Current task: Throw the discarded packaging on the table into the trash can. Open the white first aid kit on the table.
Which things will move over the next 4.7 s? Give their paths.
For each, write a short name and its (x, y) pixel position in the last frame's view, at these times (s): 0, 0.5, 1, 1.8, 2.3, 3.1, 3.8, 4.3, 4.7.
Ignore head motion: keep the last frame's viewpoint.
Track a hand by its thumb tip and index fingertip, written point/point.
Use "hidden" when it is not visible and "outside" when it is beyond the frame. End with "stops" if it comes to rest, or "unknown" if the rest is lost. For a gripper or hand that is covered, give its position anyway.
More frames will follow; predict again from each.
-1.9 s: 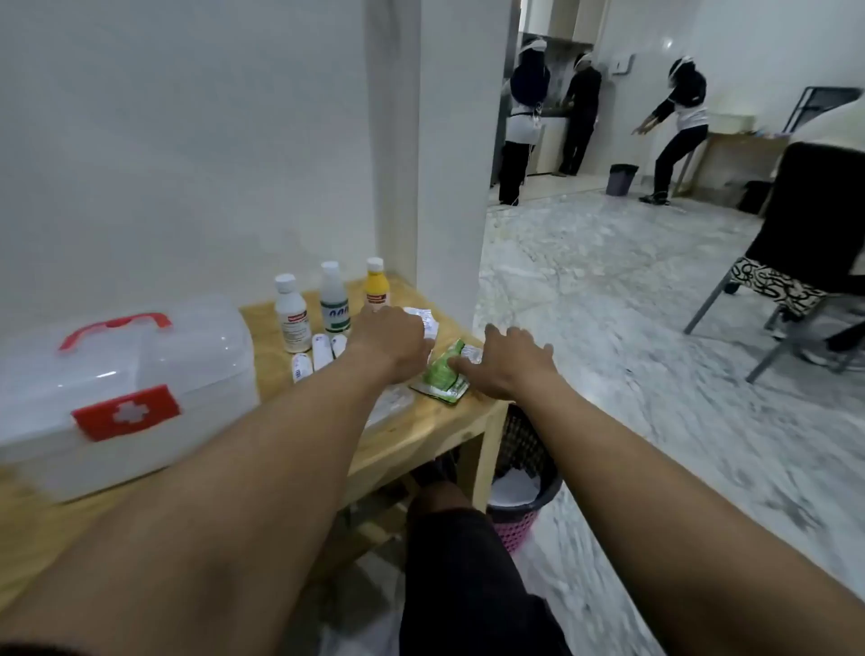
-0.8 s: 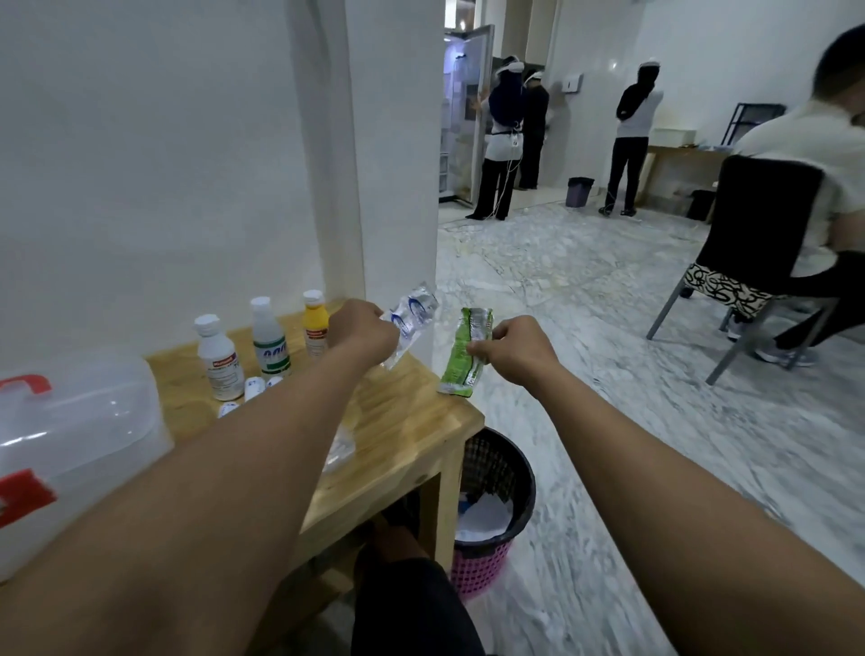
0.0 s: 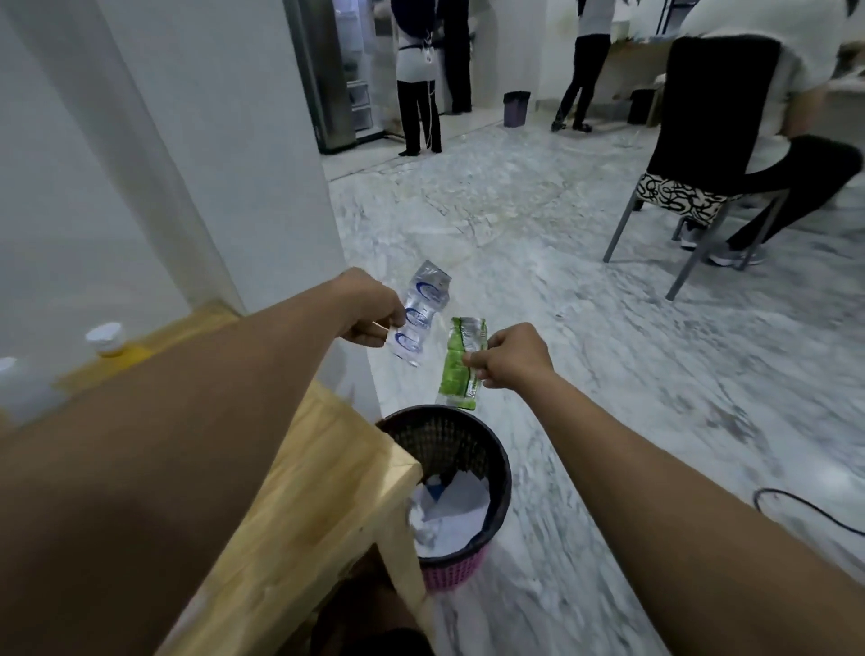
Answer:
silver and blue foil wrapper: (420, 312) (430, 389) (419, 439) (444, 502) (444, 502) hidden hidden hidden hidden
green foil packet: (462, 363) (465, 422) (459, 467) hidden hidden hidden hidden hidden hidden
left hand: (398, 323)/(394, 319) (412, 377)/(410, 377) (413, 420)/(411, 410) (421, 334)/(409, 317) (222, 245)/(193, 215) unknown
right hand: (464, 360)/(487, 364) (483, 429)/(481, 429) (474, 465)/(476, 464) (470, 350)/(477, 348) (329, 258)/(354, 227) outside outside outside outside

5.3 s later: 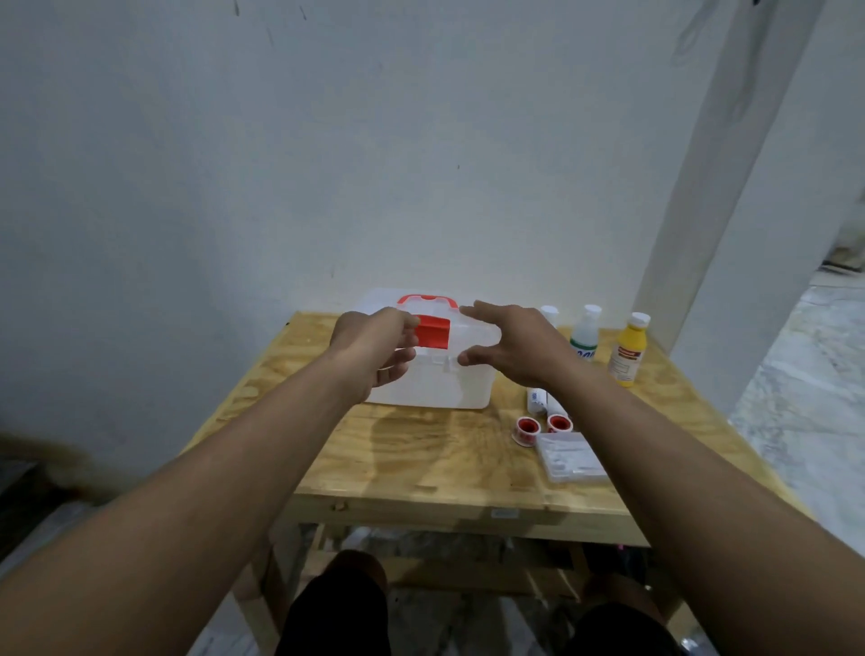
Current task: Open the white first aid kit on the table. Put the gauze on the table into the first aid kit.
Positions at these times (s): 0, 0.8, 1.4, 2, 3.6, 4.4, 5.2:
white first aid kit with red latch: (430, 356) (419, 350) (414, 346) (421, 357) (411, 378) (401, 373) (404, 375)
left hand: (414, 321)/(415, 331) (391, 266)/(354, 259) (358, 277)/(350, 263) (360, 265)/(364, 270) (362, 315)/(361, 321) (356, 306)/(349, 321) (442, 359)/(419, 342)
right hand: (459, 354)/(465, 300) (459, 283)/(468, 264) (479, 219)/(477, 238) (480, 232)/(493, 248) (494, 334)/(492, 331) (480, 328)/(474, 340) (592, 463)/(585, 437)

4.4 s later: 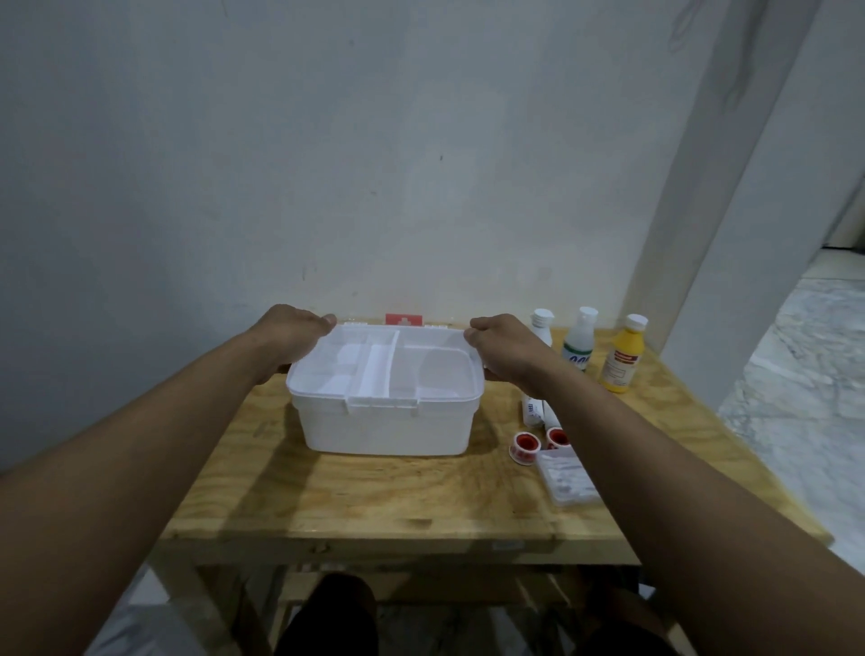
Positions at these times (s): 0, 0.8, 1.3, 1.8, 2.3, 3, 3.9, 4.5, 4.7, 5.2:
flat clear pack of gauze: (573, 476) (573, 476) (592, 479) (587, 444) (480, 354) (449, 378) hidden hidden hidden hidden
left hand: (333, 314)/(325, 330) (436, 377)/(406, 355) (434, 378)/(405, 354) (414, 375)/(393, 344) (362, 347)/(346, 314) (357, 338)/(331, 318) (346, 344)/(332, 319) stops
right hand: (472, 336)/(464, 349) (603, 486)/(592, 456) (613, 500)/(594, 455) (586, 477)/(577, 407) (460, 370)/(476, 328) (409, 373)/(443, 349) (431, 393)/(431, 383) (399, 405)/(403, 387) (396, 402)/(402, 389) (407, 396)/(409, 385)

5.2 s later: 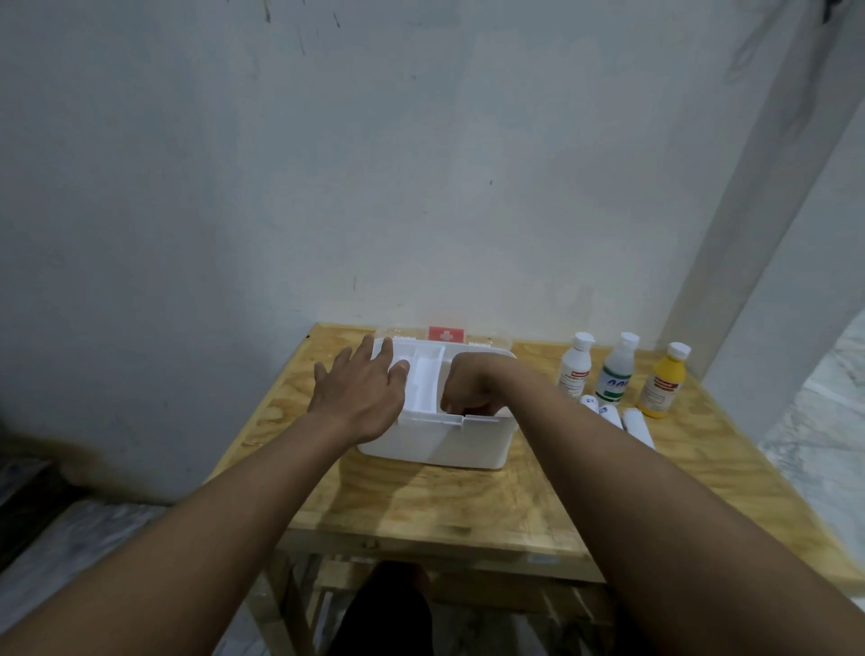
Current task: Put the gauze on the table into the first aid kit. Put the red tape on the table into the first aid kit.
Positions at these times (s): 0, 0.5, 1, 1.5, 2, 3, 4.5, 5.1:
red tape roll: (560, 467) (560, 467) (560, 467) hidden hidden (479, 364) hidden (362, 394)
red tape roll: (594, 466) (594, 466) (594, 466) (594, 466) (599, 470) (537, 370) (391, 379) (390, 387)
left hand: (400, 359)/(387, 335) (423, 350)/(399, 333) (555, 408)/(540, 375) (586, 486)/(577, 451) (577, 476)/(565, 458) (485, 362)/(480, 365) (371, 392)/(366, 378) (369, 389)/(365, 377)
right hand: (450, 409)/(451, 398) (508, 346)/(493, 345) (604, 375)/(585, 349) (621, 459)/(603, 429) (597, 472)/(609, 450) (535, 372)/(546, 372) (388, 387)/(390, 370) (392, 388)/(389, 372)

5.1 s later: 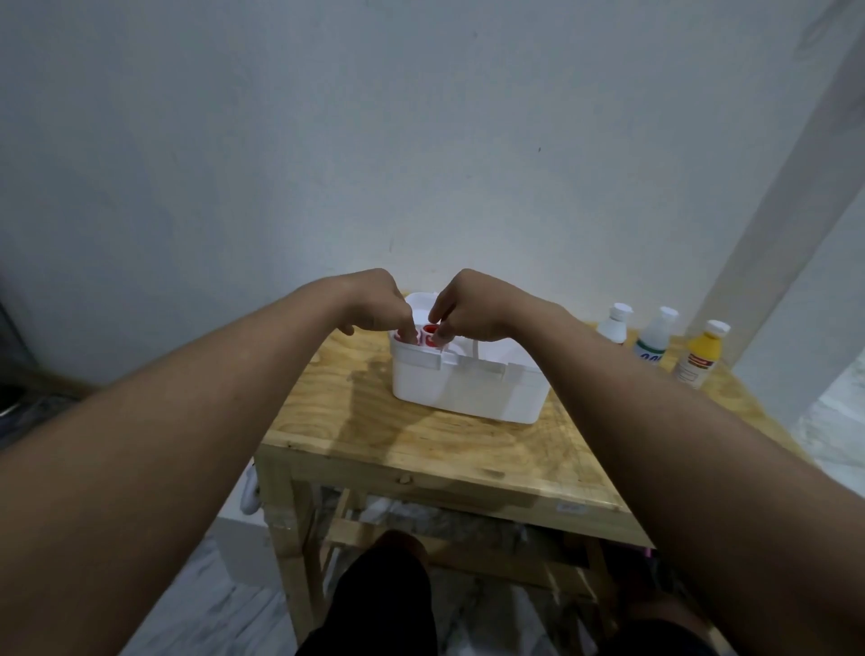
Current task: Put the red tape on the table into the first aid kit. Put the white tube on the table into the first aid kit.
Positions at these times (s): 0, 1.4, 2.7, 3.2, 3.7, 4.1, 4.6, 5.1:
short white tube-shaped roll: hidden hidden (620, 371) (611, 296) (463, 275) hidden hidden hidden
long white tube-shaped roll: (691, 421) (691, 421) (721, 421) (688, 341) (541, 310) (473, 325) (459, 337) (458, 337)
left hand: (411, 334)/(405, 326) (659, 401)/(651, 395) (622, 370)/(606, 365) (622, 288)/(591, 302) (466, 275)/(442, 284) (420, 297)/(411, 295) stops
right hand: (434, 335)/(430, 321) (702, 388)/(689, 369) (711, 420)/(734, 423) (681, 350)/(705, 360) (538, 314)/(557, 321) (470, 317)/(487, 325) (467, 328)/(474, 326) (468, 320)/(482, 319)

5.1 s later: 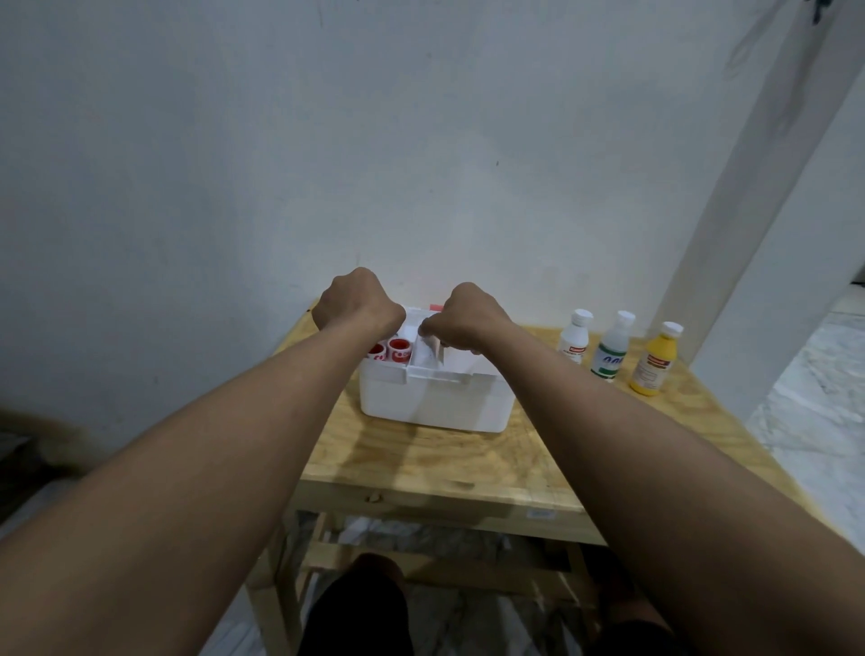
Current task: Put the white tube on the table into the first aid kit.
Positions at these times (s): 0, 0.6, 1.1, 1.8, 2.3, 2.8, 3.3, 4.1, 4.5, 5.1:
long white tube-shaped roll: (587, 399) (587, 399) (590, 395) (593, 390) (604, 367) (562, 293) (483, 290) (475, 331) (478, 349) hidden
long white tube-shaped roll: (615, 411) (615, 411) (615, 411) (623, 413) (652, 403) (637, 324) (536, 303) (499, 354) (496, 362) (496, 367)
left hand: (383, 315)/(373, 314) (531, 297)/(515, 281) (620, 402)/(612, 413) (600, 394)/(576, 389) (614, 368)/(589, 379) (571, 297)/(556, 305) (492, 286)/(484, 262) (478, 344)/(480, 324) (475, 360)/(479, 343) (482, 360)/(479, 358)
right hand: (433, 332)/(447, 331) (563, 324)/(570, 310) (628, 392)/(628, 381) (624, 415)/(629, 408) (650, 406)/(661, 404) (636, 343)/(630, 334) (542, 308)/(533, 303) (503, 366)/(494, 345) (505, 365)/(492, 354) (507, 360)/(497, 363)

